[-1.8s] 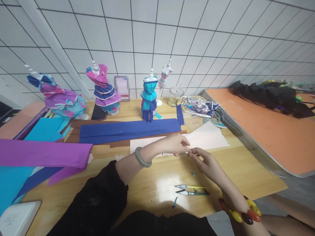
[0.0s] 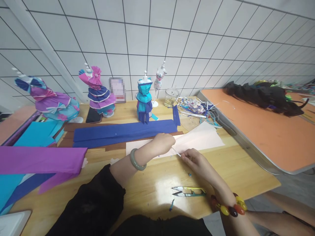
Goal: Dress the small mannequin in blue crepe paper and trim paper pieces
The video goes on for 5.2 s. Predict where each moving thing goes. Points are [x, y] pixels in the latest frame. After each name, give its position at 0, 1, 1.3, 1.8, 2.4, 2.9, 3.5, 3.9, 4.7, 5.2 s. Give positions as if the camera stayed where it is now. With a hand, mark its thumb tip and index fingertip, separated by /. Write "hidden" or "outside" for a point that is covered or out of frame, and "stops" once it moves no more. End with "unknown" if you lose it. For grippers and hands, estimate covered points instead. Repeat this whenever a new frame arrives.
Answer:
yellow-handled thread snips: [190, 191] [190, 191] [190, 191] [182, 192] [191, 172] [193, 157] [191, 155] [191, 154] [198, 153] [194, 154]
thin roll of double-sided tape: hidden [196, 157] [199, 156] [196, 160] [196, 160] [193, 158] [190, 160] [188, 157] [191, 157] [189, 160]
left hand: [170, 146]/[170, 149] [174, 155]/[176, 157] [175, 157]/[178, 158] [180, 153]/[180, 153] [183, 151]/[182, 149] [181, 147]/[182, 146] [179, 149]/[182, 149] [180, 148]/[181, 147] [181, 150]/[183, 150] [179, 150]/[181, 147]
right hand: [183, 156]/[182, 160] [193, 160]/[191, 160] [197, 162]/[196, 165] [187, 195]/[183, 193] [193, 168]/[188, 170] [190, 158]/[187, 155] [188, 156]/[186, 154] [184, 156]/[186, 151] [189, 153]/[187, 150] [187, 156]/[185, 154]

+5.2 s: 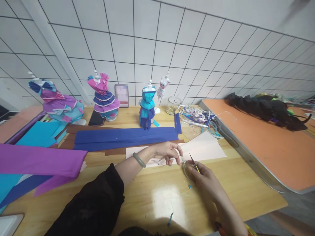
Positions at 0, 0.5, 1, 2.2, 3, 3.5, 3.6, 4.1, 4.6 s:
yellow-handled thread snips: [195, 165] [188, 163] [186, 161] [188, 162] [204, 177] [200, 174] [195, 171] [166, 172] [170, 173]
thin roll of double-sided tape: [190, 170] [191, 168] [191, 170] [193, 170] [210, 174] [222, 183] stops
short white strip of tape: hidden hidden hidden hidden [171, 174] [179, 163] [178, 162] [170, 155] [177, 150]
left hand: [180, 159]/[182, 157] [178, 159]/[183, 154] [179, 162]/[184, 157] [180, 165]/[187, 159] [182, 172]/[191, 156] [185, 165]/[195, 158] [185, 163]/[196, 158] [180, 149]/[191, 143] [179, 147]/[189, 136]
right hand: [189, 166]/[186, 164] [189, 165]/[186, 168] [186, 163]/[182, 163] [188, 164]/[183, 165] [205, 183]/[203, 175] [196, 175]/[196, 172] [191, 174]/[190, 170] [167, 173]/[163, 169] [192, 145]/[189, 147]

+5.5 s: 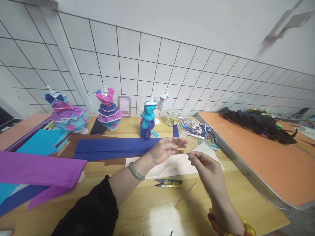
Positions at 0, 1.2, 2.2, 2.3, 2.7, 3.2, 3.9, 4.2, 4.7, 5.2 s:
short white strip of tape: [183, 151] [188, 148] [186, 150] [185, 150] [185, 149] [189, 153] stops
left hand: [177, 148]/[184, 141] [185, 152]/[186, 152] [184, 150]/[186, 152] [184, 148]/[186, 150] [186, 146]/[185, 148] [187, 150]/[187, 154] [190, 154]/[190, 158] [193, 157]/[192, 159] [191, 155]/[190, 159] [187, 147]/[188, 154]
right hand: [189, 154]/[188, 157] [188, 150]/[185, 150] [188, 153]/[186, 153] [188, 153]/[185, 153] [189, 155]/[185, 151] [192, 155]/[190, 151] [192, 157]/[189, 153] [192, 158]/[190, 153] [191, 159]/[189, 154] [191, 156]/[188, 156]

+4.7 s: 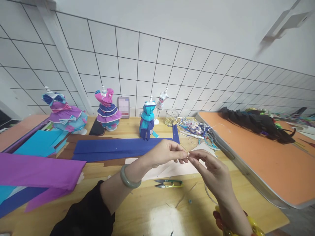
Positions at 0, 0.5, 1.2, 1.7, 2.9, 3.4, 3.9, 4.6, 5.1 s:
short white strip of tape: [188, 155] [188, 153] [188, 153] [187, 151] [160, 132] [152, 118] [149, 111] [148, 112] hidden
left hand: [191, 156]/[189, 159] [187, 147]/[187, 155] [189, 150]/[189, 156] [188, 148]/[188, 154] [153, 127]/[152, 129] [143, 117]/[138, 111] [145, 112]/[142, 103] [145, 113]/[144, 105] [146, 113]/[144, 105]
right hand: [191, 159]/[189, 155] [190, 157]/[188, 157] [190, 153]/[188, 158] [192, 152]/[189, 156] [165, 134]/[165, 137] [161, 119]/[163, 114] [153, 110]/[158, 100] [151, 113]/[160, 100] [150, 114]/[160, 100]

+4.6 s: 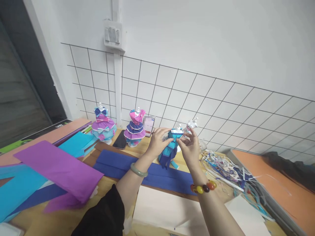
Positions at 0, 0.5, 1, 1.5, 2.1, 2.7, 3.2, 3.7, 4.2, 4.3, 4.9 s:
right hand: [178, 140]/[190, 128] [177, 141]/[190, 129] [177, 141]/[189, 129] [177, 140]/[189, 129] [178, 145]/[177, 143] [177, 141]/[175, 141] [177, 140]/[176, 140] stops

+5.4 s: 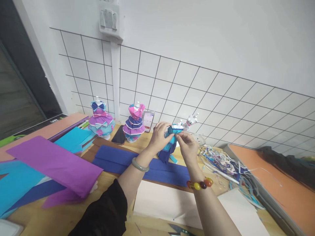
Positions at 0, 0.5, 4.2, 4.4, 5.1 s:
small pale pink paper scrap: hidden hidden [120, 209] [134, 210] [176, 194]
left hand: [172, 134]/[172, 126] [171, 134]/[173, 126] [118, 208]/[117, 207] [133, 208]/[131, 208] [180, 190]/[177, 185]
right hand: [177, 136]/[177, 136] [178, 136]/[177, 136] outside outside [181, 192]/[180, 170]

